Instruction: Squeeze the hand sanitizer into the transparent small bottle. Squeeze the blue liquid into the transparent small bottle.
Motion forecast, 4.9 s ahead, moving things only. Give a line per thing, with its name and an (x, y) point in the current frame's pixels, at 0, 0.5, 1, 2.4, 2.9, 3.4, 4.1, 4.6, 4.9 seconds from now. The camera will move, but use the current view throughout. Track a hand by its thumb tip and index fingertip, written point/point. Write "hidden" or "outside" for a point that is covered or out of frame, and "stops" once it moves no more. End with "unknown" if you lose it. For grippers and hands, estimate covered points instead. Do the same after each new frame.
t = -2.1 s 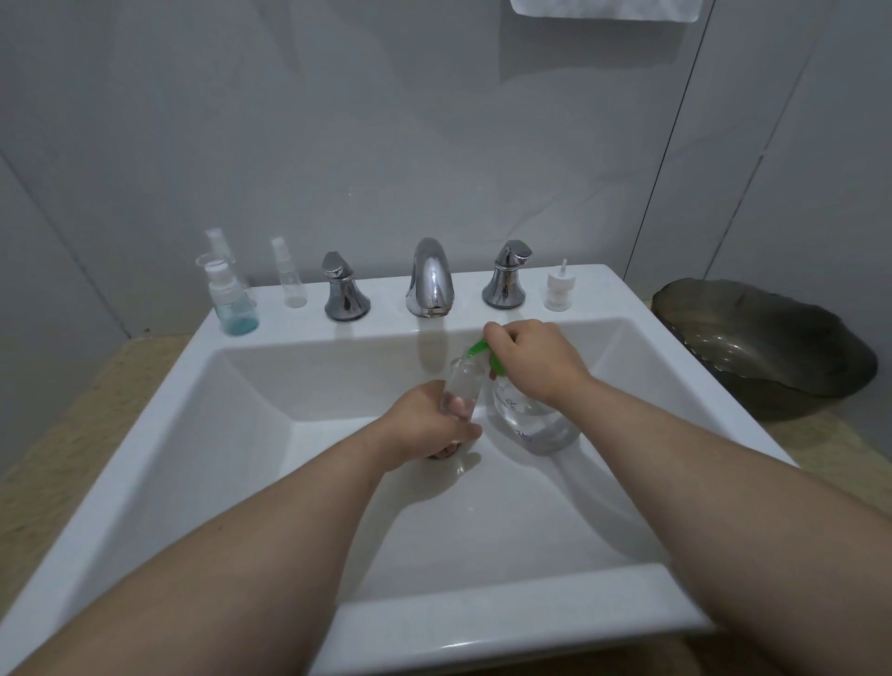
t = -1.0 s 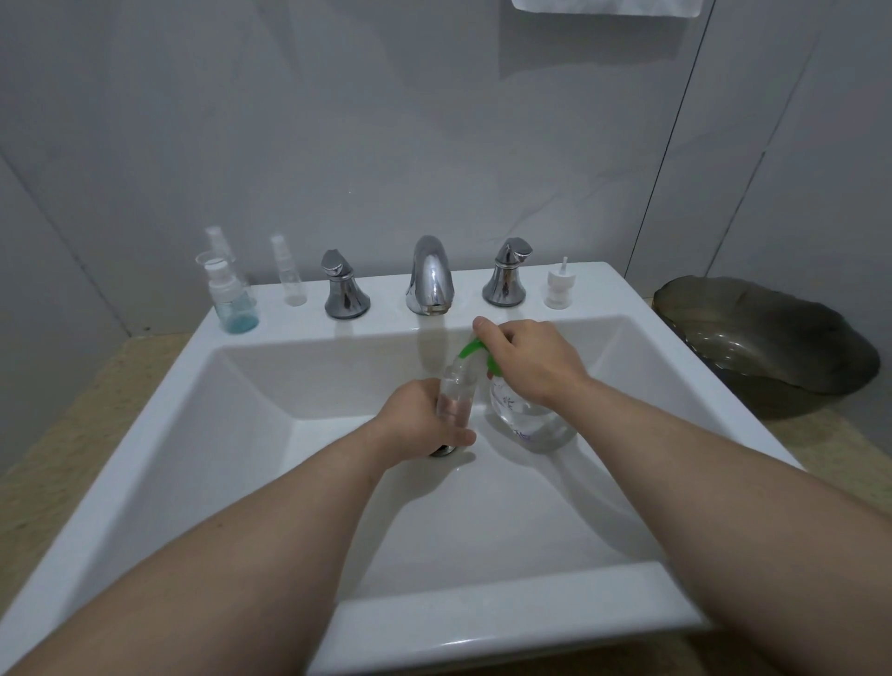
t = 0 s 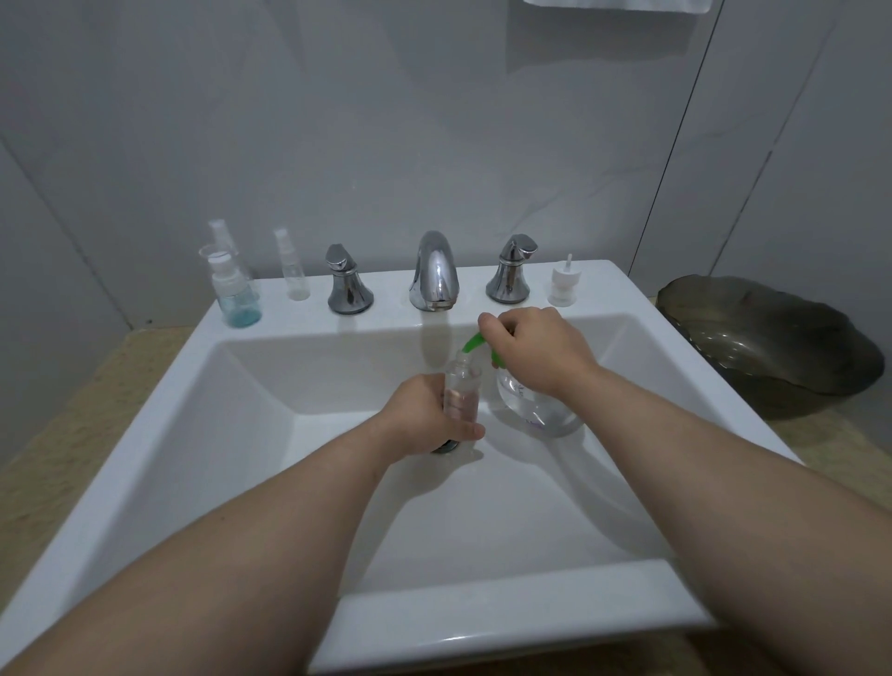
small clear bottle: (461, 392) (461, 391) (463, 390) (462, 390) (462, 390) (464, 391) (466, 388) (478, 374) (489, 359)
left hand: (481, 432)/(465, 414) (482, 430)/(465, 412) (481, 429)/(463, 413) (481, 431)/(462, 412) (481, 430)/(463, 413) (481, 431)/(461, 416) (484, 429)/(464, 410) (495, 414)/(476, 394) (508, 405)/(487, 388)
right hand: (489, 317)/(505, 355) (491, 316)/(502, 347) (495, 317)/(508, 335) (496, 319)/(514, 337) (492, 313)/(510, 339) (498, 316)/(515, 337) (523, 296)/(528, 348) (581, 273)/(585, 305) (550, 275)/(572, 255)

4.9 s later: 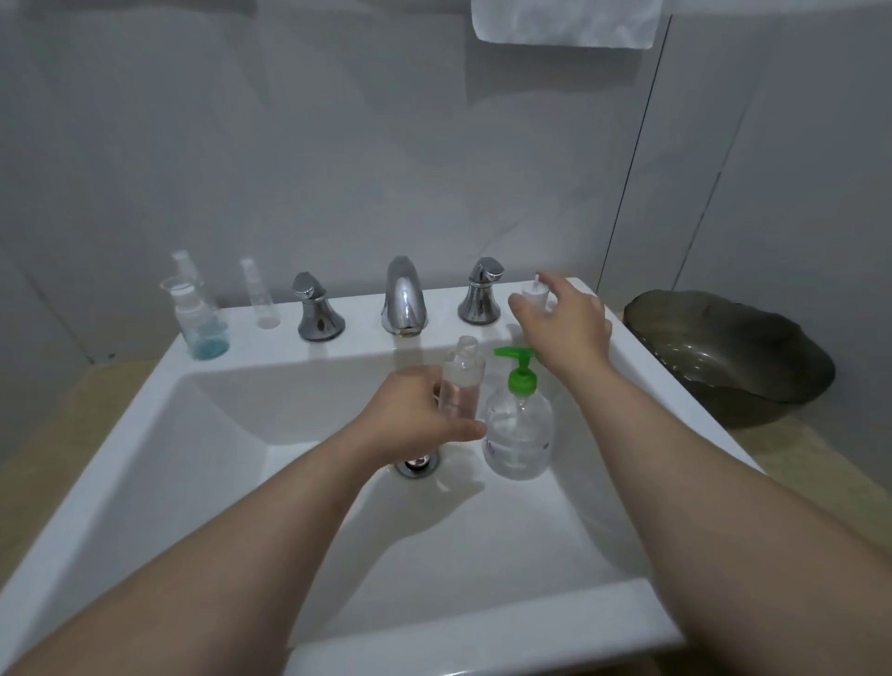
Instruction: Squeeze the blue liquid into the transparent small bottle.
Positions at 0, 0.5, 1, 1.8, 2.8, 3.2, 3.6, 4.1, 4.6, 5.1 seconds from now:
small clear bottle: (461, 382) (459, 370) (468, 367) (467, 358) (472, 338) (474, 333) (471, 338) stops
white pump cap with clear cover: (534, 298) (538, 228) (499, 244) (477, 275) (483, 268) (483, 267) (484, 272) stops
left hand: (482, 427)/(460, 411) (481, 417)/(460, 388) (496, 417)/(468, 377) (499, 406)/(468, 370) (490, 371)/(474, 339) (487, 363)/(458, 348) (487, 373)/(458, 350) (488, 375)/(457, 351) (486, 371)/(453, 347) (489, 371)/(452, 346)
right hand: (519, 295)/(540, 275) (517, 232)/(537, 196) (482, 265)/(506, 223) (467, 276)/(462, 238) (479, 269)/(470, 233) (483, 266)/(470, 231) (488, 244)/(489, 241) (471, 261)/(494, 250) (469, 273)/(479, 245) (461, 276)/(499, 254)

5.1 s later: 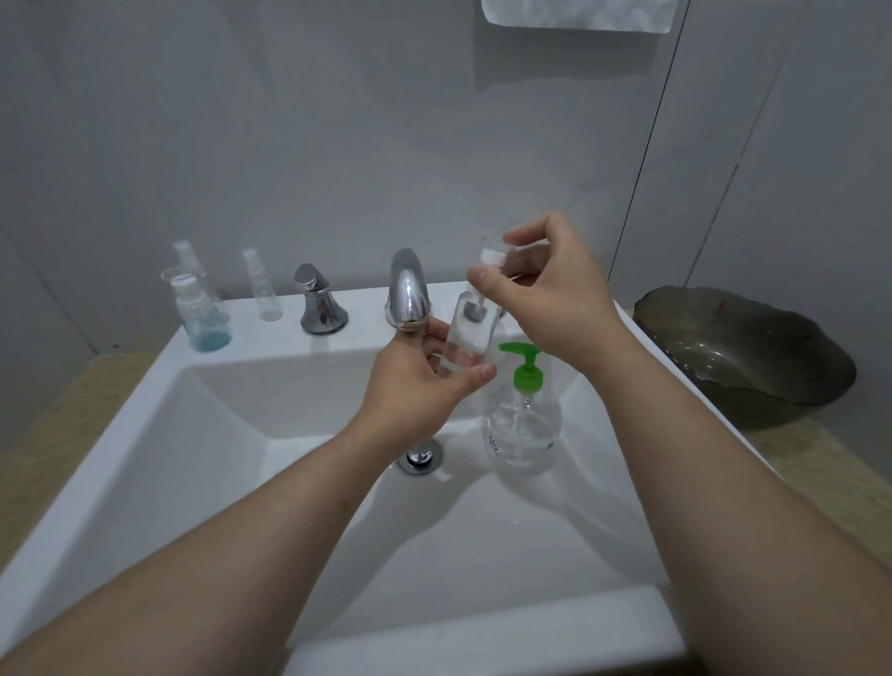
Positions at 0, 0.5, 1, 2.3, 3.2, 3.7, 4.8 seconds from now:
small clear bottle: (471, 332) (469, 335) (478, 337) (486, 303) (755, 317) (754, 335) (749, 350)
white pump cap with clear cover: (491, 266) (497, 265) (505, 255) (529, 234) (766, 262) (771, 283) (772, 305)
left hand: (494, 367)/(456, 341) (501, 368)/(479, 352) (486, 318)/(498, 344) (472, 317)/(484, 313) (510, 388)/(484, 395) (506, 390)/(483, 404) (477, 379)/(459, 407)
right hand: (467, 268)/(506, 246) (469, 275)/(505, 247) (483, 266)/(513, 242) (508, 246)/(540, 225) (770, 269)/(778, 259) (762, 299)/(800, 277) (635, 217)/(648, 273)

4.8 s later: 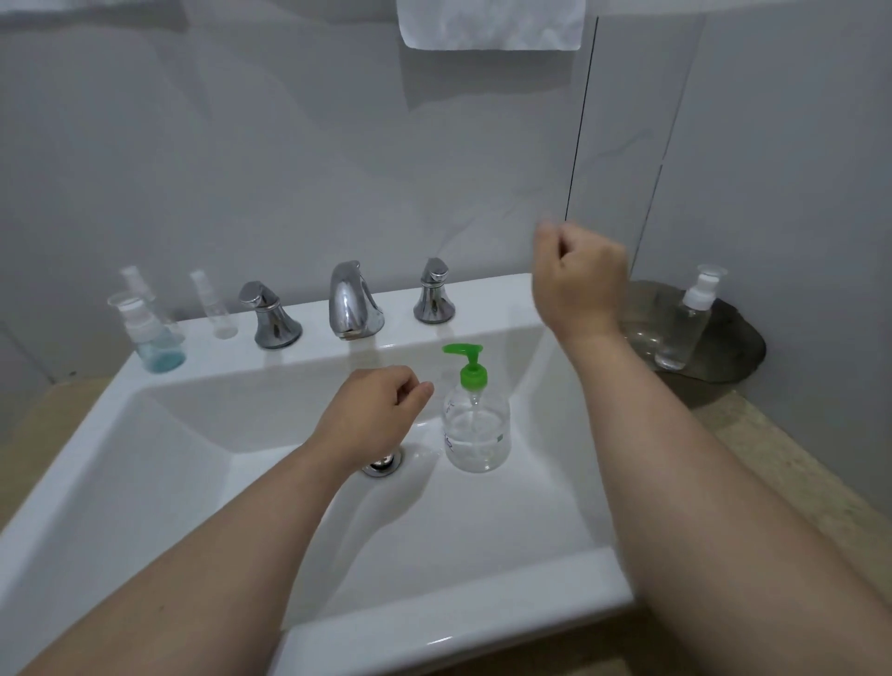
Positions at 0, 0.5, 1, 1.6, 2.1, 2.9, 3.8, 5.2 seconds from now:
small blue-tinted bottle: (158, 348) (158, 348) (158, 348) (150, 345) (251, 406) (268, 393) (265, 435) (403, 376)
white pump cap with clear cover: (134, 311) (134, 311) (134, 311) (130, 306) (301, 401) (314, 389) (337, 408) (495, 298)
left hand: (424, 382)/(408, 409) (294, 422)/(282, 442) (170, 355)/(98, 303) (150, 309)/(112, 275) (281, 376)/(285, 395) (262, 361)/(275, 392) (265, 403)/(262, 437) (423, 386)/(399, 367)
right hand: (553, 222)/(566, 272) (267, 308)/(307, 358) (276, 385)/(308, 429) (270, 376)/(294, 438) (323, 362)/(305, 434) (304, 361)/(301, 396) (346, 423)/(349, 424) (489, 301)/(499, 274)

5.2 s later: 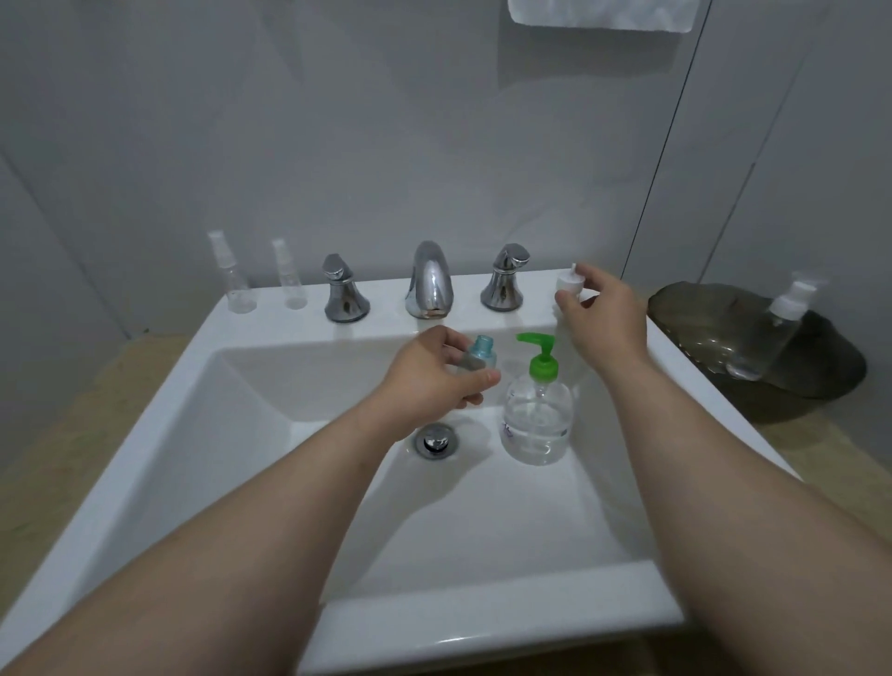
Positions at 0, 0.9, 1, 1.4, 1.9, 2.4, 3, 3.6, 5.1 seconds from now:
sanitizer bottle with green pump: (538, 414) (538, 414) (538, 414) (516, 409) (509, 415) stops
left hand: (495, 373)/(468, 351) (497, 379)/(474, 357) (498, 376)/(476, 354) (500, 360)/(489, 336) (470, 328)/(482, 327) (465, 332)/(472, 345) (465, 331)/(474, 346) (466, 328)/(473, 347) (468, 336)/(480, 355)
right hand: (563, 292)/(574, 266) (544, 322)/(524, 340) (541, 327)/(523, 344) (524, 323)/(512, 351) (525, 293)/(499, 337) (547, 238)/(550, 292) (523, 257)/(554, 296) (519, 244)/(548, 284) (500, 253)/(528, 295)

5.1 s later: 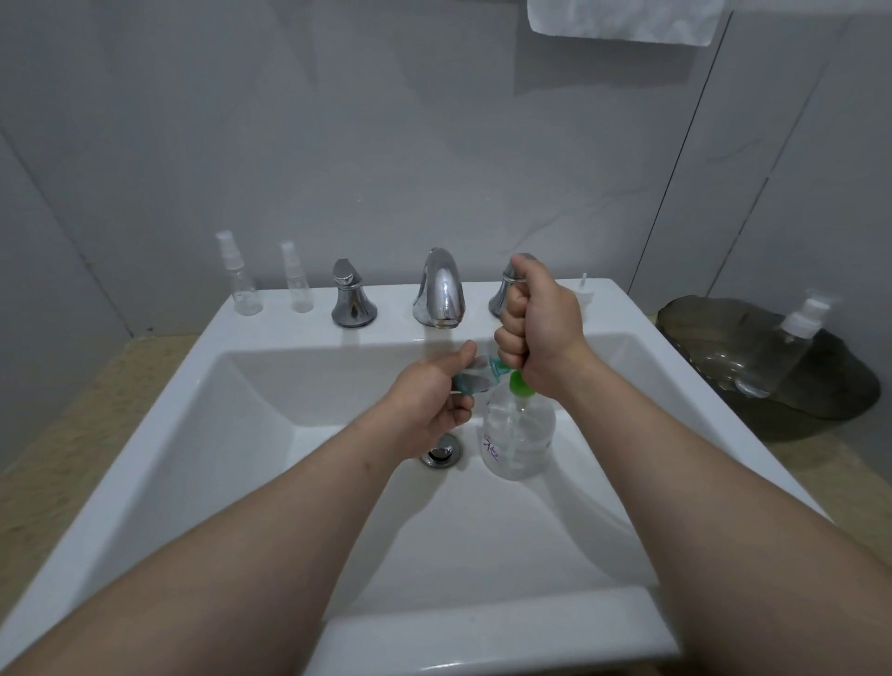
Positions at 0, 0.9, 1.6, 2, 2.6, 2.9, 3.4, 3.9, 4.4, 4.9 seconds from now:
right hand: (512, 263)/(540, 306) (542, 246)/(569, 295) (535, 268)/(565, 309) (525, 292)/(555, 314) (538, 281)/(565, 302) (535, 285)/(562, 305) (531, 292)/(558, 311) (525, 299)/(551, 319) (533, 277)/(560, 298) (523, 269)/(553, 296)

